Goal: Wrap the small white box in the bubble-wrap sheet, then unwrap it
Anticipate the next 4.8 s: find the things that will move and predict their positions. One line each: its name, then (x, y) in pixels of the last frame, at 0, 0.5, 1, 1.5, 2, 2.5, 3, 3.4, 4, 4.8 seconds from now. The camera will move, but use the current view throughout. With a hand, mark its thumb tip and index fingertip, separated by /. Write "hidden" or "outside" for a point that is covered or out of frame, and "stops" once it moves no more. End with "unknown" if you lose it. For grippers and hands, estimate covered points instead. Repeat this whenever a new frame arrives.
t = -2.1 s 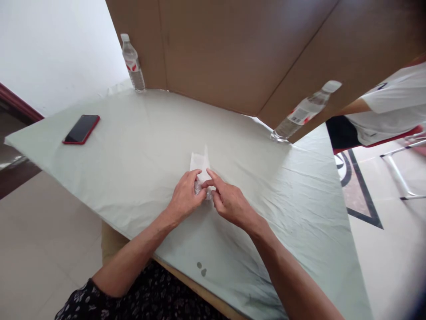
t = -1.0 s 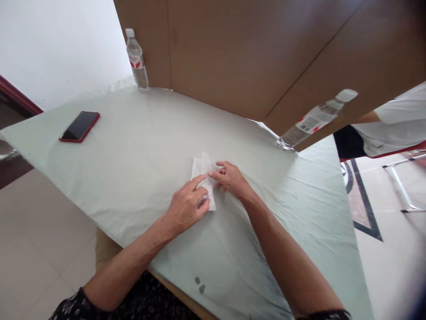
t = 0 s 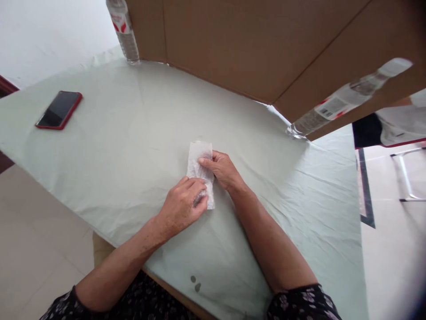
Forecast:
bubble-wrap sheet: (200, 172) (199, 172) (204, 178) (202, 192) (202, 200) (203, 200) (201, 202) (200, 202) (199, 201) (202, 187)
left hand: (203, 193)/(208, 192) (202, 193)/(207, 191) (199, 191)/(200, 189) (199, 190)/(194, 175) (196, 192)/(197, 190) (196, 195)/(197, 191) (191, 201)/(196, 191) (188, 207)/(195, 193) (187, 203)/(196, 193) (199, 182)/(192, 187)
right hand: (199, 160)/(201, 161) (196, 158)/(198, 157) (200, 169)/(199, 165) (203, 194)/(199, 193) (202, 202)/(198, 198) (205, 201)/(197, 199) (215, 204)/(200, 200) (211, 208)/(198, 201) (209, 209)/(195, 202) (199, 200)/(203, 168)

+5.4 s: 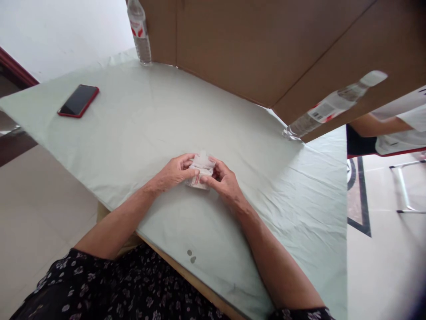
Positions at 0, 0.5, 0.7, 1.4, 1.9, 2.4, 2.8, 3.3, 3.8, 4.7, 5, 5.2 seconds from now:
small white box with red logo: (200, 179) (200, 180) (199, 180) (199, 181) (200, 181) (200, 180) (199, 176) (197, 176) (195, 176) (202, 168) stops
left hand: (200, 171)/(202, 157) (200, 172)/(201, 158) (200, 175)/(201, 157) (199, 176)/(201, 157) (199, 177)/(200, 158) (199, 175)/(204, 165) (198, 170)/(201, 167) (196, 168)/(199, 168) (195, 166)/(197, 170) (192, 159)/(194, 155) (191, 164)/(192, 152) (191, 172)/(194, 150)

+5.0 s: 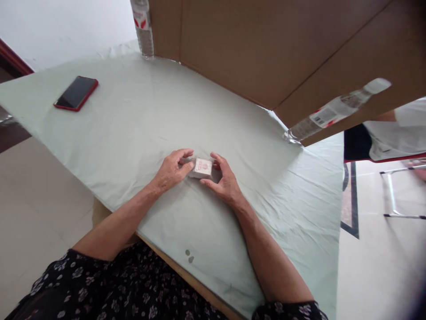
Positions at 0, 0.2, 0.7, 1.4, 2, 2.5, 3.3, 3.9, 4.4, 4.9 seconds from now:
left hand: (192, 164)/(193, 151) (192, 171)/(195, 149) (190, 175)/(198, 149) (190, 174)/(195, 145) (192, 176)/(200, 149) (192, 176)/(199, 150) (194, 176)/(200, 150) (195, 174)/(201, 148) (196, 173)/(201, 148) (200, 174)/(199, 149)
right hand: (200, 180)/(209, 152) (201, 181)/(213, 150) (201, 178)/(209, 153) (200, 180)/(211, 152) (201, 179)/(208, 155) (201, 181)/(209, 154) (202, 178)/(209, 156) (209, 170)/(204, 168) (206, 164)/(204, 168) (209, 153)/(206, 155)

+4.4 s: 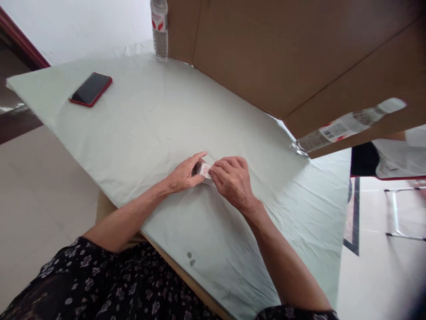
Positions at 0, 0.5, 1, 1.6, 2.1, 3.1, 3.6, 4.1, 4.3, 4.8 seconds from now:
bubble-wrap sheet: (205, 171) (208, 169) (213, 167) (216, 164) (216, 168) (214, 162) (213, 164) (214, 159) stops
small white box with red logo: (206, 171) (208, 174) (211, 176) (212, 179) (212, 179) (212, 179) (207, 181) (212, 176) (212, 172) (212, 172)
left hand: (202, 177)/(208, 153) (207, 179)/(207, 154) (208, 184)/(211, 151) (210, 185)/(212, 162) (208, 177)/(212, 160) (209, 174)/(202, 163) (196, 158)/(192, 161) (185, 149)/(183, 152) (182, 144)/(179, 142) (191, 167)/(199, 150)
right hand: (213, 169)/(210, 173) (217, 158)/(214, 160) (227, 146)/(223, 148) (237, 128)/(233, 134) (209, 170)/(220, 171) (229, 163)/(226, 167) (230, 163)/(227, 168) (240, 160)/(240, 165) (243, 161)/(244, 160) (228, 170)/(227, 162)

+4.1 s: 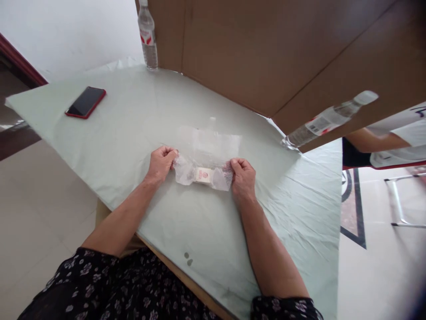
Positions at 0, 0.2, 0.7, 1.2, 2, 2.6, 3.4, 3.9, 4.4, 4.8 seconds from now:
bubble-wrap sheet: (206, 160) (205, 159) (204, 161) (201, 175) stops
small white box with red logo: (204, 176) (205, 173) (204, 172) (203, 174) (252, 179) (254, 179) (254, 179) (248, 172) (202, 176) (201, 176)
left hand: (177, 152)/(175, 155) (174, 148)/(171, 146) (184, 168)/(191, 152) (190, 184)/(193, 170) (196, 196)/(198, 164) (196, 189)/(195, 161) (192, 197)/(192, 162) stops
right hand: (231, 159)/(231, 164) (233, 160)/(234, 159) (218, 169)/(217, 162) (217, 185)/(215, 176) (247, 178)/(257, 165) (200, 180)/(203, 163) (221, 173)/(220, 162) (238, 176)/(243, 162) (202, 183)/(200, 162) (200, 182)/(198, 166)

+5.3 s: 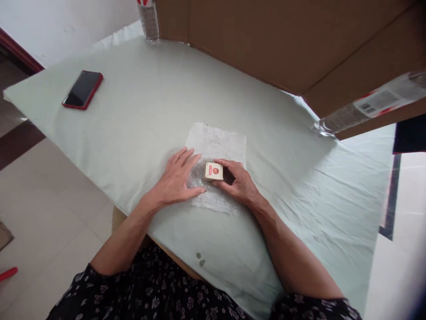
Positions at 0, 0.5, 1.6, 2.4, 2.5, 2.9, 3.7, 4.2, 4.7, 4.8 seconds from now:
bubble-wrap sheet: (214, 166) (214, 166) (219, 153) (219, 157) (218, 156) (217, 158) (215, 160) (214, 159) (218, 158) (219, 158)
left hand: (202, 191)/(201, 158) (196, 199)/(205, 195) (211, 170)/(210, 174) (212, 171)/(210, 176) (212, 171)/(210, 175) (211, 172)/(210, 174) (190, 171)/(186, 161) (191, 176)/(179, 161) (197, 174)/(192, 177) (197, 174)/(191, 177)
right hand: (212, 180)/(211, 160) (212, 180)/(210, 161) (225, 172)/(227, 176) (225, 173)/(228, 178) (225, 173)/(228, 178) (239, 167)/(234, 167) (213, 180)/(206, 176) stops

